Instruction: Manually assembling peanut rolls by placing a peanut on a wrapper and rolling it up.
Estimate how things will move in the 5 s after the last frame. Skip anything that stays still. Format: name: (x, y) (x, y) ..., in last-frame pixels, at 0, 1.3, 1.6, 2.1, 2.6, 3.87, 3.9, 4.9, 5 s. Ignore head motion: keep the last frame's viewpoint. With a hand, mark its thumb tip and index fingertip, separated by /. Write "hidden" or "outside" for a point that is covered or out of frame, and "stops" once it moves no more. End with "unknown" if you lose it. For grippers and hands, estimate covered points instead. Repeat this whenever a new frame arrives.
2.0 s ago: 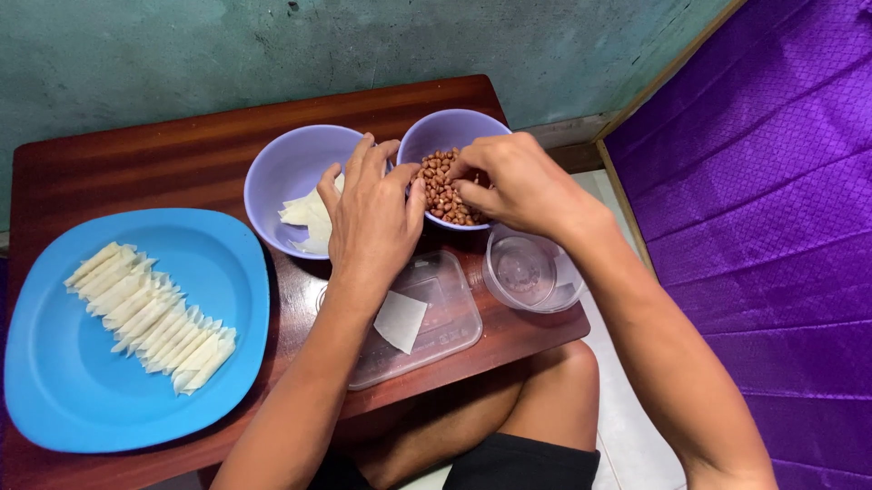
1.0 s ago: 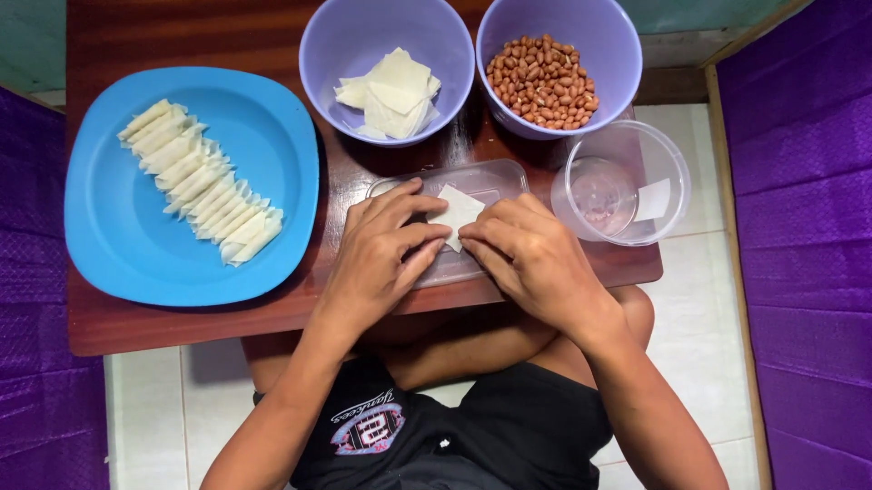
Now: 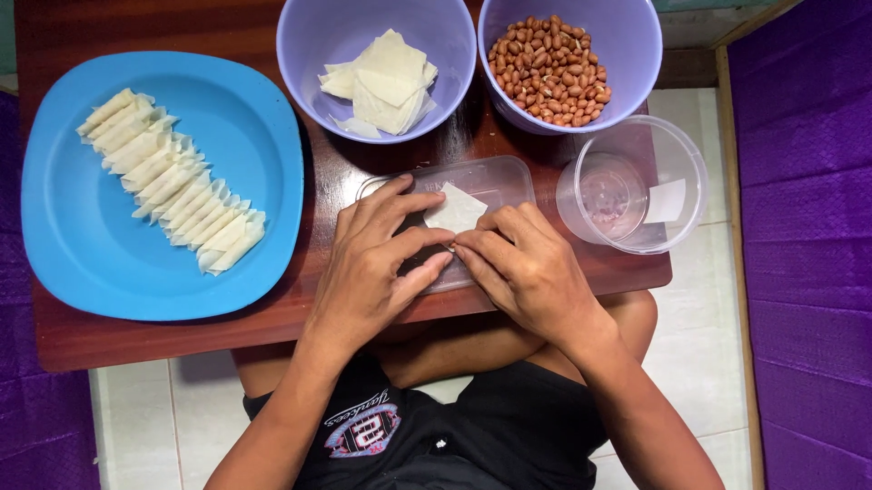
left hand: (449, 256)/(451, 241) (456, 247)/(451, 244) stops

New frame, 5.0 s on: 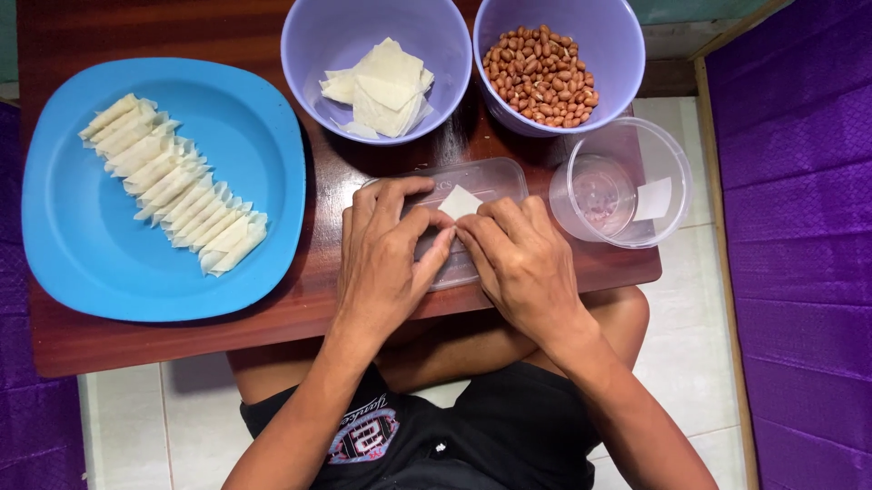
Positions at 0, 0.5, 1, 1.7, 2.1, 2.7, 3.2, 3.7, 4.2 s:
small white pastry wrapper: (459, 206) (459, 216) (458, 213) (455, 213) (451, 214) (451, 224) (437, 209) (437, 207) (435, 223)
left hand: (450, 234)/(446, 231) (454, 237)/(447, 225) (450, 235)/(446, 225) (450, 232)/(447, 220) (448, 228)/(445, 201) (451, 232)/(458, 212) (448, 219)/(440, 212) stops
right hand: (462, 226)/(460, 225) (467, 233)/(461, 233) (466, 225)/(461, 227) (460, 223)/(461, 221) (462, 217)/(460, 217) (455, 220)/(448, 248) (449, 219)/(442, 209) (454, 221)/(444, 212) (458, 234)/(435, 230)

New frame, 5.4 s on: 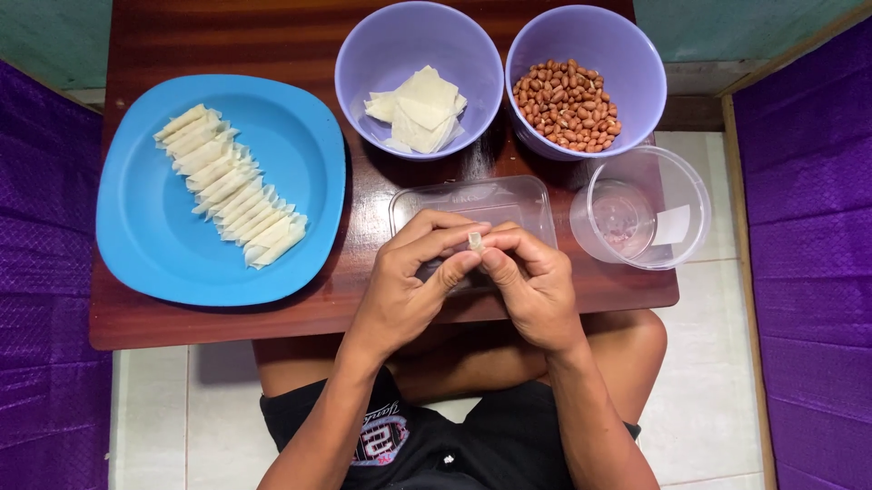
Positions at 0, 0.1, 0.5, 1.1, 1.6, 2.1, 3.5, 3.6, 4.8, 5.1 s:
small white pastry wrapper: (474, 241) (471, 243) (483, 245) (501, 247) (518, 239) (486, 244) (471, 250) (474, 246) (201, 274) (170, 238)
left hand: (480, 255)/(490, 223) (481, 254)/(491, 230) (479, 252)/(478, 236) (500, 266)/(500, 266) (479, 238)/(488, 233) (481, 243)/(485, 226) (484, 265)/(480, 248) (479, 257)/(478, 248) (213, 280)/(209, 268) (163, 245)/(165, 240)
right hand: (483, 247)/(471, 254) (478, 251)/(468, 260) (475, 256)/(467, 261) (500, 249)/(479, 246) (524, 237)/(501, 236) (492, 252)/(481, 249) (482, 258)/(472, 259) (479, 259)/(468, 260) (225, 271)/(219, 268) (186, 231)/(180, 230)

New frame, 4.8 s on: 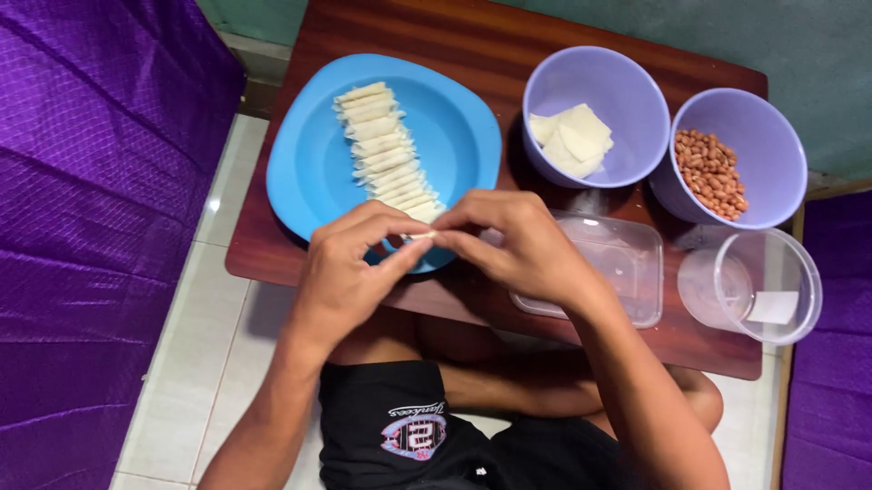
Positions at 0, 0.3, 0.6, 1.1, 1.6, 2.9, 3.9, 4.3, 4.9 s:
small white pastry wrapper: (420, 235) (379, 195) (373, 176) (382, 171) (387, 173) hidden hidden hidden hidden
small white pastry wrapper: hidden hidden hidden hidden hidden hidden (582, 137) (648, 216) (622, 267)
left hand: (428, 244)/(431, 233) (373, 200)/(375, 196) (366, 178)/(365, 178) (370, 178)/(363, 180) (372, 180)/(366, 179) (534, 185)/(534, 180) (568, 174)/(572, 167) (618, 260)/(620, 191) (631, 262)/(620, 267)
right hand: (441, 238)/(434, 235) (396, 193)/(388, 191) (392, 174)/(386, 170) (402, 171)/(398, 160) (413, 176)/(402, 162) (586, 170)/(592, 158) (598, 151)/(602, 153) (683, 229)/(680, 219) (623, 271)/(616, 260)

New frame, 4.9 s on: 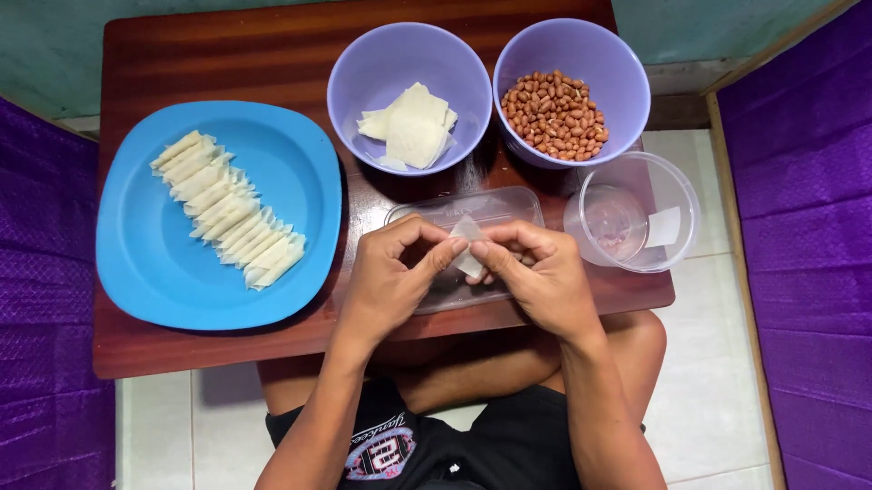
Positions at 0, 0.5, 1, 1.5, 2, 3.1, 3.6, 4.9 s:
small white pastry wrapper: (467, 245) (467, 265) (450, 258) (463, 254) (473, 256) (470, 261) (470, 260) (473, 254)
left hand: (464, 241)/(459, 249) (461, 257)/(460, 255) (463, 260)/(459, 248) (455, 253)/(454, 254) (457, 271)/(446, 268) (461, 273)/(440, 281) (459, 269)/(449, 270) (445, 236)/(447, 224)
right hand: (476, 246)/(469, 237) (473, 258)/(471, 235) (471, 259)/(469, 256) (462, 274)/(461, 253) (481, 253)/(478, 246) (476, 258)/(473, 249) (480, 256)/(478, 249) (488, 250)/(488, 244)

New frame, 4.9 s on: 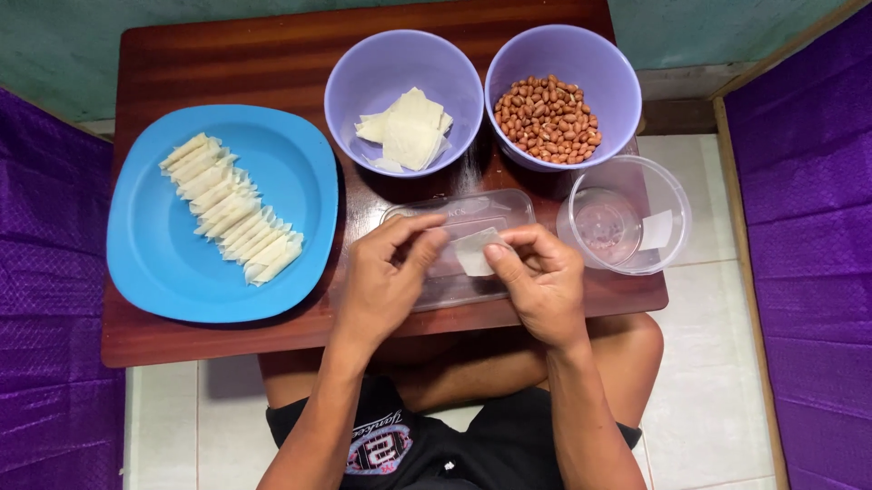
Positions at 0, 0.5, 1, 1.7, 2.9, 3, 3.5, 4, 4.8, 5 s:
small white pastry wrapper: (477, 252) (472, 245) (466, 268) (473, 238) (477, 247) stops
left hand: (446, 231)/(450, 220) (424, 237)/(429, 239) (421, 237)/(433, 230) (425, 240)/(432, 235) (540, 102)/(535, 72) (523, 104)/(527, 74) (517, 108)/(524, 75) (515, 109)/(524, 84) stops
right hand: (490, 247)/(491, 242) (484, 242)/(489, 229) (474, 251)/(473, 239) (498, 230)/(486, 230) (548, 152)/(543, 99) (539, 153)/(532, 106) (627, 75)/(600, 55) (575, 134)/(573, 128) (588, 124)/(586, 129) (577, 148)/(581, 148)

